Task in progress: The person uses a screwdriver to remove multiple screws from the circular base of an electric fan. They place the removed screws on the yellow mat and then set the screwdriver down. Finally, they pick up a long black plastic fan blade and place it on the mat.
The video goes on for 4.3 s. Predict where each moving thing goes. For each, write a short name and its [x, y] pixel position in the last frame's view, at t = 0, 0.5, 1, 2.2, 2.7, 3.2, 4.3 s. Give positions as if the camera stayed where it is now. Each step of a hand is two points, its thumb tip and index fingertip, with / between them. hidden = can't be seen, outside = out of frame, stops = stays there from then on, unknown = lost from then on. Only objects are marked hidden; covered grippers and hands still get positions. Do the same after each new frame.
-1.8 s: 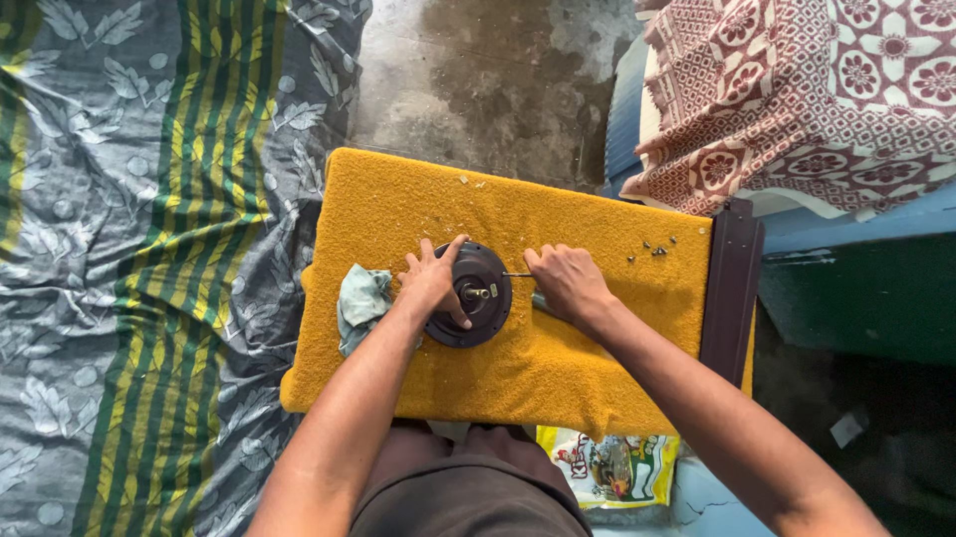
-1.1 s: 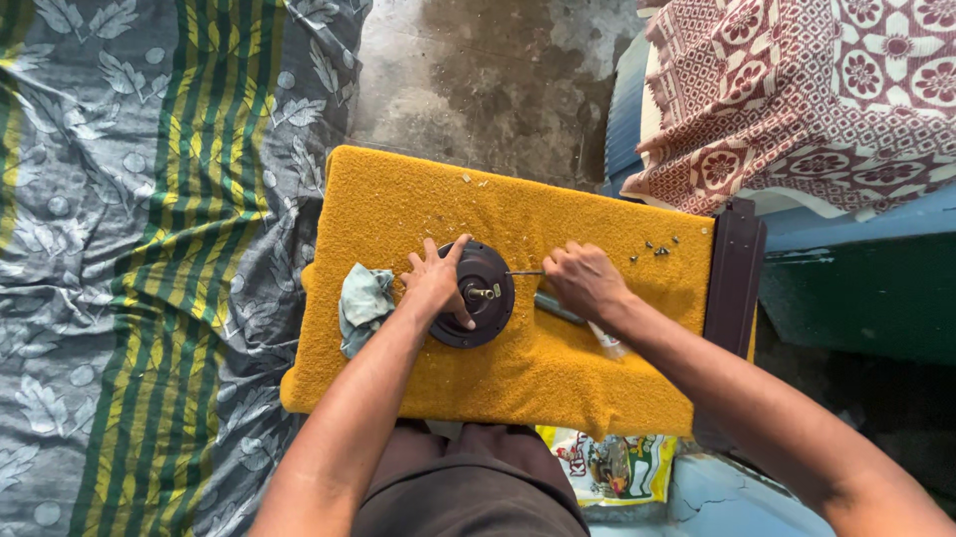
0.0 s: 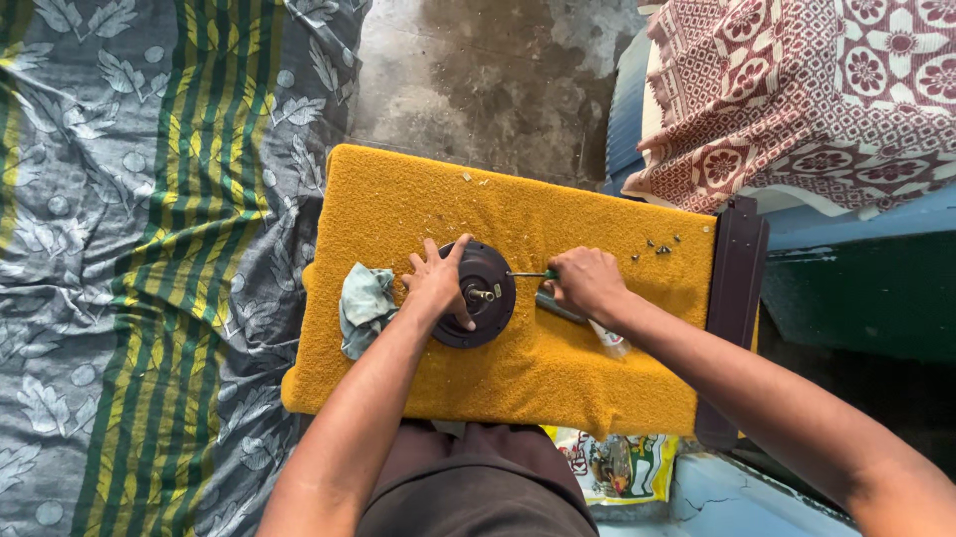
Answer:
green-handled screwdriver: [548, 274] [541, 273] [538, 275] [554, 304] [554, 304] hidden hidden
small metal screw: hidden hidden hidden hidden [630, 244] [530, 279] hidden
left hand: [469, 331]/[468, 235] [469, 328]/[465, 235] [473, 324]/[464, 232] [489, 313]/[405, 257] [502, 302]/[408, 271] [497, 311]/[411, 268] [495, 309]/[416, 255]
right hand: [554, 278]/[562, 281] [539, 276]/[562, 282] [538, 284]/[550, 285] [613, 267]/[617, 258] [628, 247]/[630, 240] [534, 278]/[531, 269] [505, 273]/[514, 274]

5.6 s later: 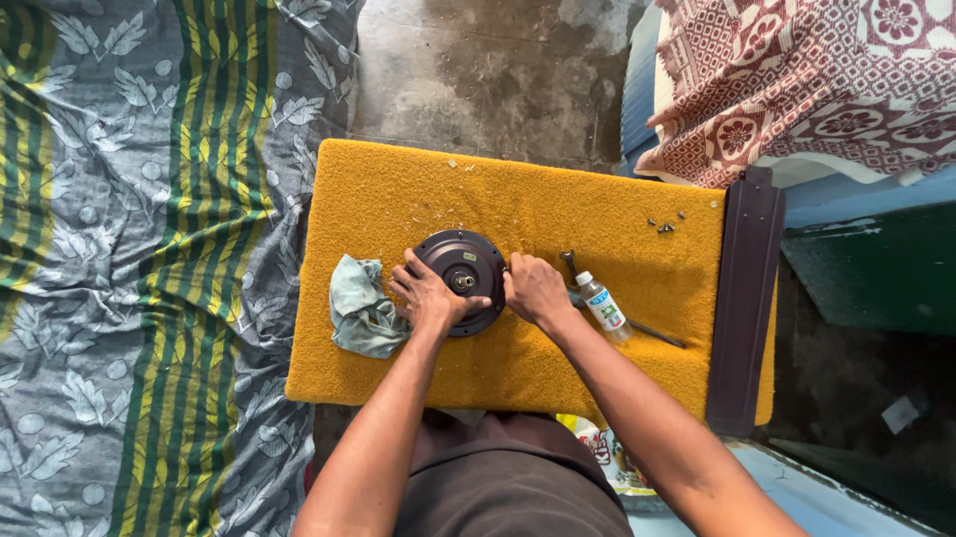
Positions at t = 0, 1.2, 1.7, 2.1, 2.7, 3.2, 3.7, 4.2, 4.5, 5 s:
right hand: [505, 271]/[517, 267] [522, 266]/[523, 258] [517, 275]/[512, 269] [513, 270]/[510, 268] [508, 275]/[504, 268] [503, 260]/[519, 275] [504, 268]/[520, 282] [503, 266]/[523, 274] [504, 264]/[522, 277] [638, 230]/[640, 209]

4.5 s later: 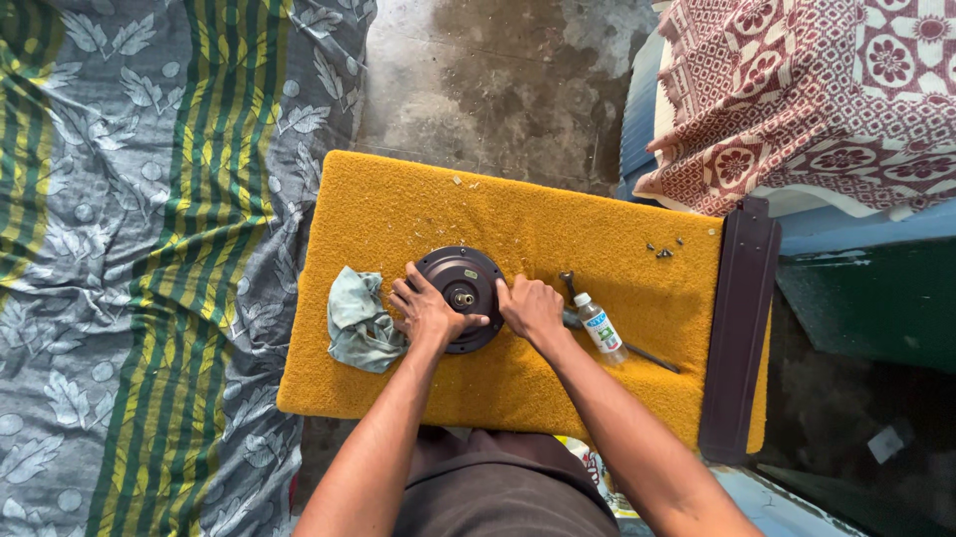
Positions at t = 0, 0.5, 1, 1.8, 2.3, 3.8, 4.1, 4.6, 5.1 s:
green-handled screwdriver: hidden [559, 325] [559, 325] hidden hidden [549, 314] [551, 314] [546, 311] [562, 301]
small metal screw: hidden hidden [649, 245] [502, 285] hidden hidden hidden hidden hidden
left hand: [485, 320]/[408, 264] [484, 327]/[413, 259] [486, 332]/[414, 258] [481, 333]/[415, 258] [482, 331]/[416, 258] [482, 332]/[416, 254] [488, 329]/[414, 265] [476, 333]/[401, 333] [471, 335]/[412, 281]
right hand: [501, 282]/[518, 295] [633, 254]/[636, 233] [642, 245]/[648, 241] [501, 287]/[506, 284] [501, 279]/[518, 287] [551, 332]/[563, 309] [554, 326]/[563, 312] [551, 326]/[558, 308] [561, 312]/[569, 301]

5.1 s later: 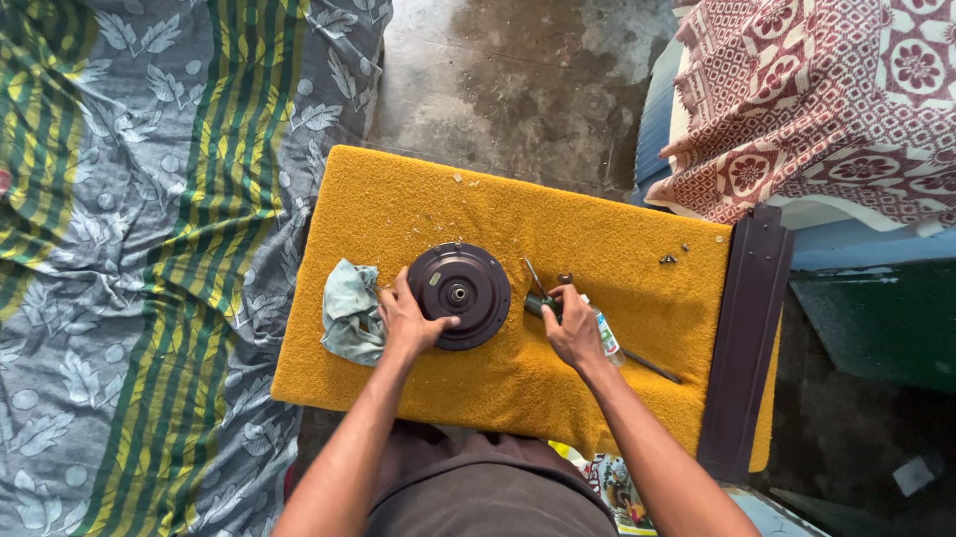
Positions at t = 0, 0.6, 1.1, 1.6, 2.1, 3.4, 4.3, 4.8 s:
green-handled screwdriver: [545, 294] [524, 262] [525, 268] stops
left hand: [456, 326]/[400, 270] [485, 317]/[411, 248] [485, 322]/[438, 234] stops
right hand: [545, 306]/[554, 296] [527, 269]/[525, 262] [530, 272]/[524, 266] [529, 274]/[523, 269] [526, 269]/[523, 271] [522, 280]/[551, 272] [519, 283]/[542, 264] [530, 269]/[529, 255]

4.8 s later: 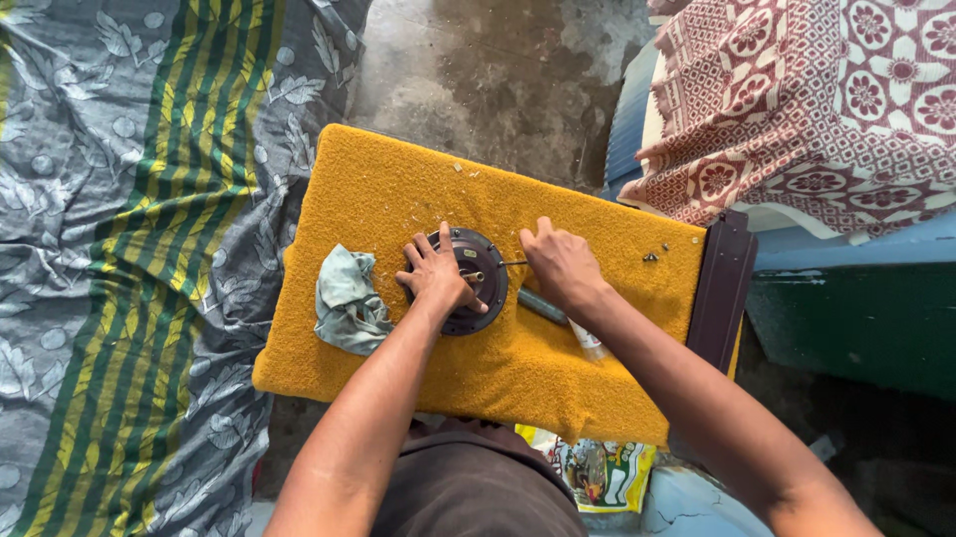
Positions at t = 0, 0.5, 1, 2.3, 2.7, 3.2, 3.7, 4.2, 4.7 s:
green-handled screwdriver: [533, 263] [535, 258] [535, 260] [534, 263] [531, 262] [540, 262] [528, 240] stops
right hand: [539, 259]/[539, 246] [542, 252]/[545, 248] [527, 259]/[552, 264] [530, 266]/[559, 269] [540, 266]/[549, 276] [538, 266]/[549, 269] [537, 242]/[531, 236] [534, 226]/[526, 232] [524, 246]/[543, 233]

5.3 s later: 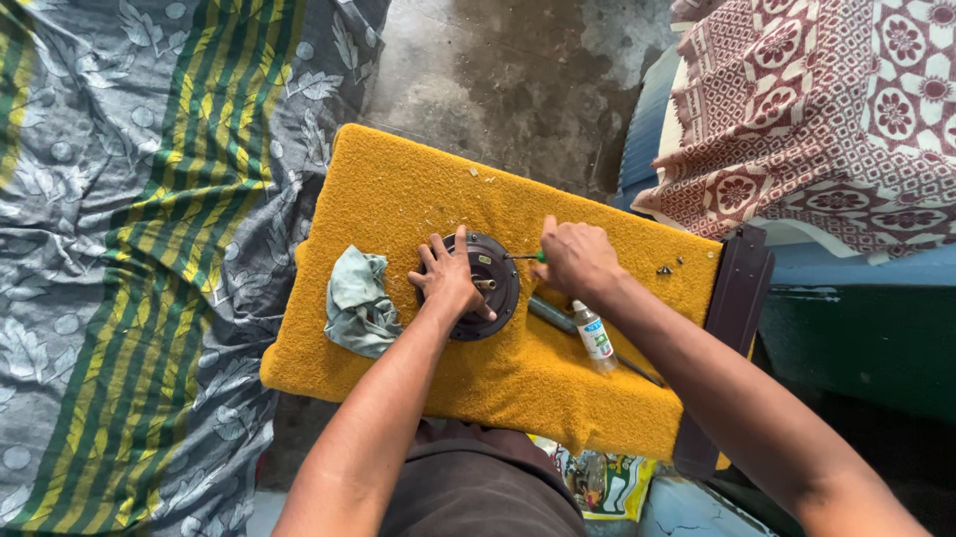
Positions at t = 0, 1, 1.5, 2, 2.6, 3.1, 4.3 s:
green-handled screwdriver: [541, 257] [538, 247] [539, 254] [537, 255] [537, 250] [535, 249] [543, 301]
left hand: [495, 318]/[458, 226] [493, 318]/[457, 227] [492, 319]/[458, 227] [492, 318]/[457, 226] [492, 317]/[457, 225] [493, 315]/[457, 226] [492, 298]/[405, 263]
right hand: [540, 269]/[565, 249] [534, 251]/[560, 239] [536, 255]/[565, 257] [523, 269]/[554, 248] [538, 256]/[547, 237] [548, 249]/[562, 254] [660, 275]/[664, 258]

